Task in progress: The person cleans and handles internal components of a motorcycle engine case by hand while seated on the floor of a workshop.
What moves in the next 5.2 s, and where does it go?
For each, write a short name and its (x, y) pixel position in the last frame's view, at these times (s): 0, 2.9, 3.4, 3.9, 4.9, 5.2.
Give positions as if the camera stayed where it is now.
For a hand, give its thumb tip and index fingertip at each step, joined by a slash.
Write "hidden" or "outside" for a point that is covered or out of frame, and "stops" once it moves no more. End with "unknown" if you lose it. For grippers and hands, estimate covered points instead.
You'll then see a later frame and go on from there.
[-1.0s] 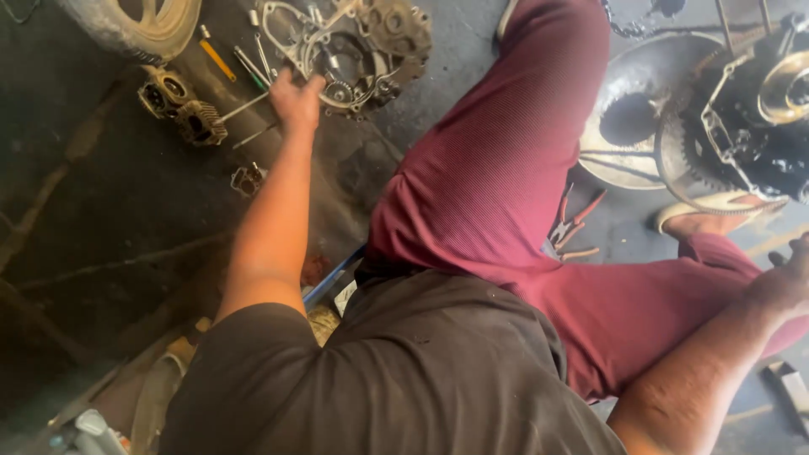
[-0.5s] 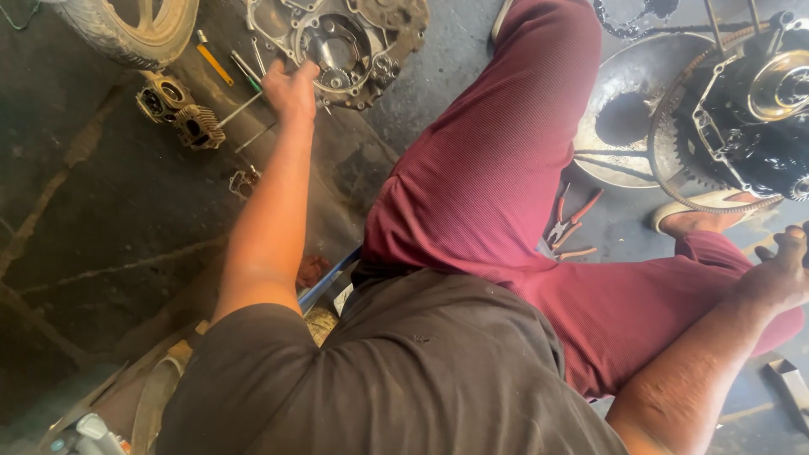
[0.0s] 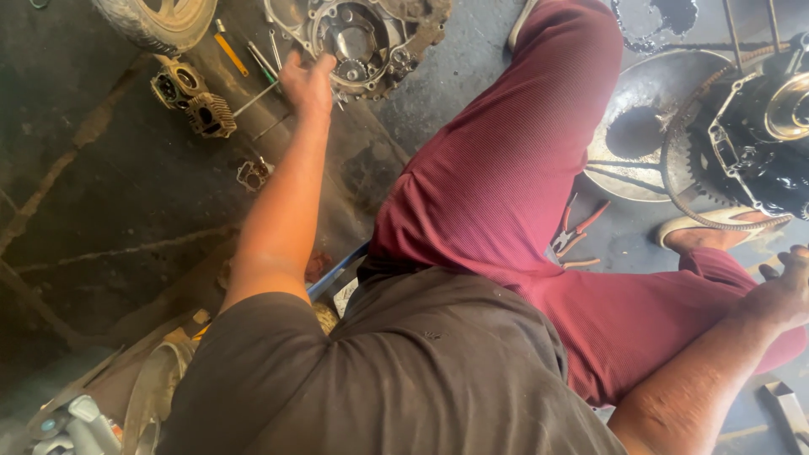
dirty engine crankcase half with green gasket: (359, 38) (307, 27) (305, 15) (330, 18) (728, 86) outside
left hand: (330, 57)/(315, 55) (334, 50)/(369, 47) (331, 54)/(368, 51) (340, 46)/(375, 39) (678, 66)/(672, 66) outside
right hand: (801, 251)/(801, 241) (728, 179)/(739, 168) outside outside (772, 99)/(780, 70) outside

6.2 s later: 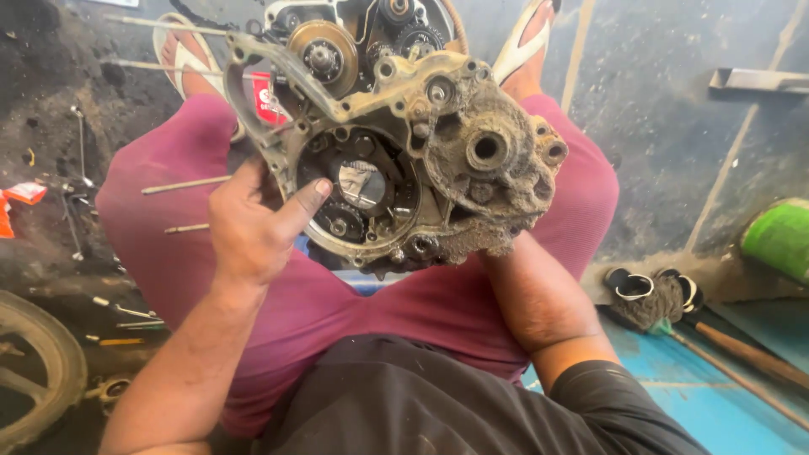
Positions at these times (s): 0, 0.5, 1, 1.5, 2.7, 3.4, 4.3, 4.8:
dirty engine crankcase half with green gasket: (411, 158) (403, 155) (417, 183) (150, 320) (243, 228) (287, 236) (258, 244) (260, 244)
left hand: (320, 185)/(303, 142) (317, 186)/(295, 136) (314, 224)/(324, 206) (266, 290)/(300, 285) (279, 269)/(315, 287) (271, 243)/(308, 259) (277, 245)/(315, 258) (276, 244)/(315, 255)
right hand: (445, 102)/(442, 79) (441, 108)/(438, 88) (396, 150)/(394, 125) (212, 355)/(178, 361) (637, 135)/(621, 162) (486, 90)/(489, 89) (482, 97)/(485, 94) (462, 103)/(492, 85)

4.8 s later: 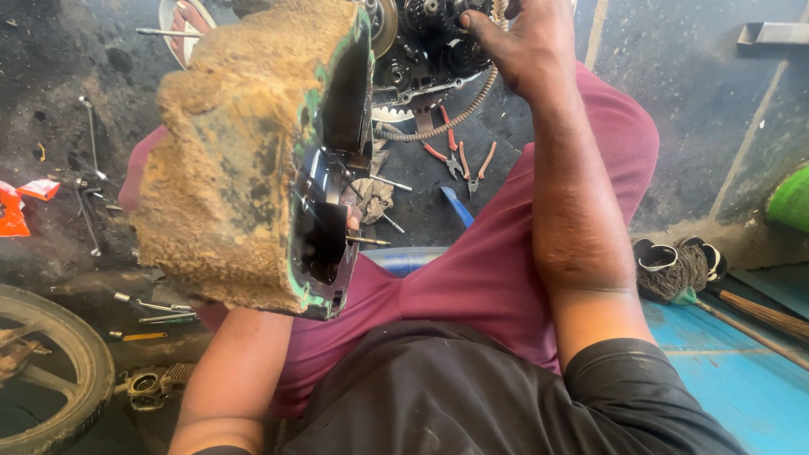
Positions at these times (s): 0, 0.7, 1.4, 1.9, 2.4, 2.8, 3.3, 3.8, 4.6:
dirty engine crankcase half with green gasket: (263, 158) (257, 160) (244, 151) (246, 131) (220, 144) (218, 187) (190, 196) (212, 189) (244, 179)
left hand: (279, 158)/(319, 171) (277, 161)/(318, 168) (280, 162)/(320, 166) (286, 160)/(326, 161) (291, 163)/(330, 160) (281, 188)/(318, 183) (278, 195)/(325, 191) (322, 167)/(329, 135) (322, 160)/(335, 134)
right hand: (467, 22)/outside (474, 22)/outside (537, 10)/(545, 13) (533, 35)/(542, 30) (513, 28)/(525, 20) (514, 27)/outside (423, 131)/(410, 131) (261, 248)/(213, 204) (277, 251)/(250, 194)

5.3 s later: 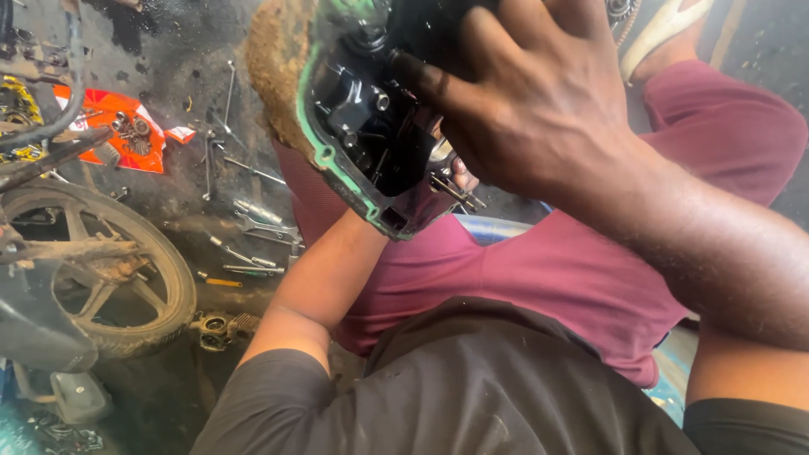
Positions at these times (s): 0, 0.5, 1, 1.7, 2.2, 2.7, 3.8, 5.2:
dirty engine crankcase half with green gasket: (373, 95) (370, 100) (389, 114) (375, 115) (373, 111) (401, 103) (461, 118) (361, 112)
left hand: (437, 90)/(451, 67) (440, 94)/(453, 70) (459, 89)/(468, 60) (410, 93)/(397, 56) (432, 91)/(414, 59) (430, 94)/(437, 81) (425, 103)/(464, 127) (439, 112)/(463, 132)
right hand: (447, 116)/(409, 73) (447, 117)/(417, 78) (488, 135)/(488, 104) (413, 149)/(382, 114) (417, 132)/(392, 100) (416, 151)/(429, 120) (426, 172)/(460, 159) (443, 209)/(471, 164)

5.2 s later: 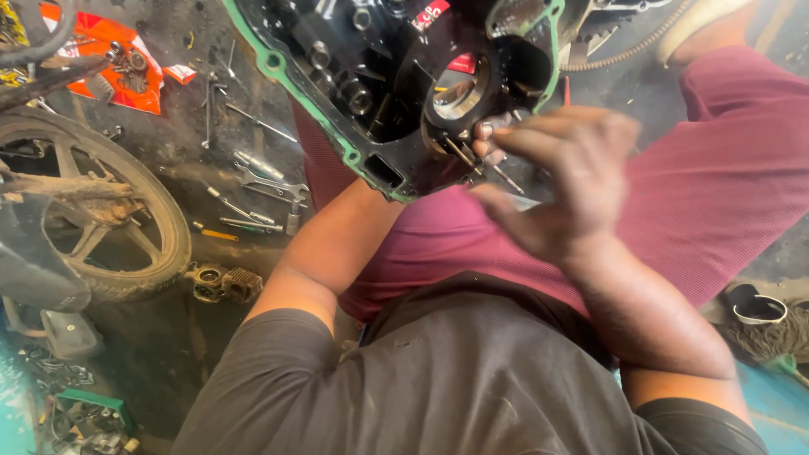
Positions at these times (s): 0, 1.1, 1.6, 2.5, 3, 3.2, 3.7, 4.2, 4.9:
dirty engine crankcase half with green gasket: (386, 70) (393, 61) (417, 69) (405, 70) (385, 62) (387, 61) (396, 62) (397, 61) (385, 54)
left hand: (469, 79)/(492, 102) (480, 99)/(520, 110) (467, 76)/(516, 79) (462, 75)/(513, 76) (456, 64)/(509, 60) stops
right hand: (470, 178)/(508, 132) (427, 197)/(463, 184) (427, 203)/(478, 159) (462, 188)/(499, 101) (466, 181)/(514, 85) (467, 177)/(506, 88) (472, 189)/(493, 68) (461, 173)/(489, 63) (492, 156)/(503, 140)

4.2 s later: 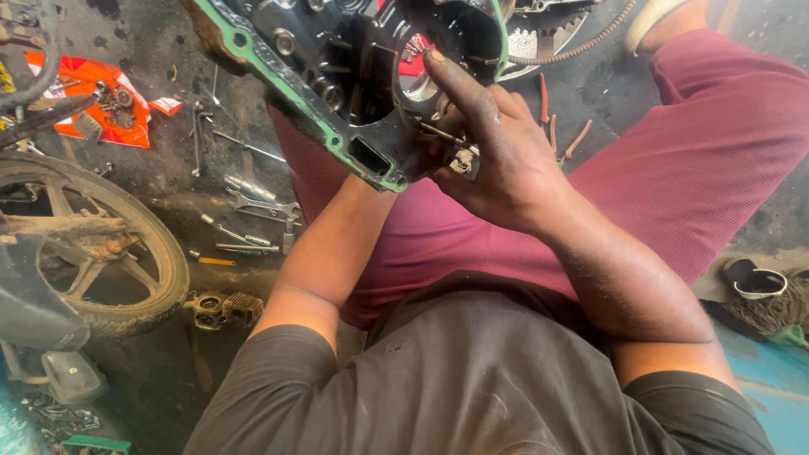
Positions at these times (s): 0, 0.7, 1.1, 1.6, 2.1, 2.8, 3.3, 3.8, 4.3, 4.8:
dirty engine crankcase half with green gasket: (354, 66) (341, 60) (353, 65) (376, 55) (390, 31) (420, 90) (402, 63) (439, 50) (466, 33) (399, 12)
left hand: (413, 64)/(467, 54) (412, 65)/(469, 54) (405, 60)/(460, 47) (416, 71)/(467, 59) (426, 67)/(475, 58) (401, 75)/(446, 59) (409, 73)/(451, 58) (411, 37)/(449, 24) (418, 66)/(455, 53) (421, 49)/(459, 41)
right hand: (432, 170)/(439, 58) (458, 149)/(466, 132) (477, 145)/(492, 139) (506, 143)/(517, 126) (512, 135)/(518, 116) (505, 126)/(494, 137) (489, 131)/(497, 123) (496, 122)/(506, 105) (503, 118)/(499, 98) (487, 101)/(497, 95)

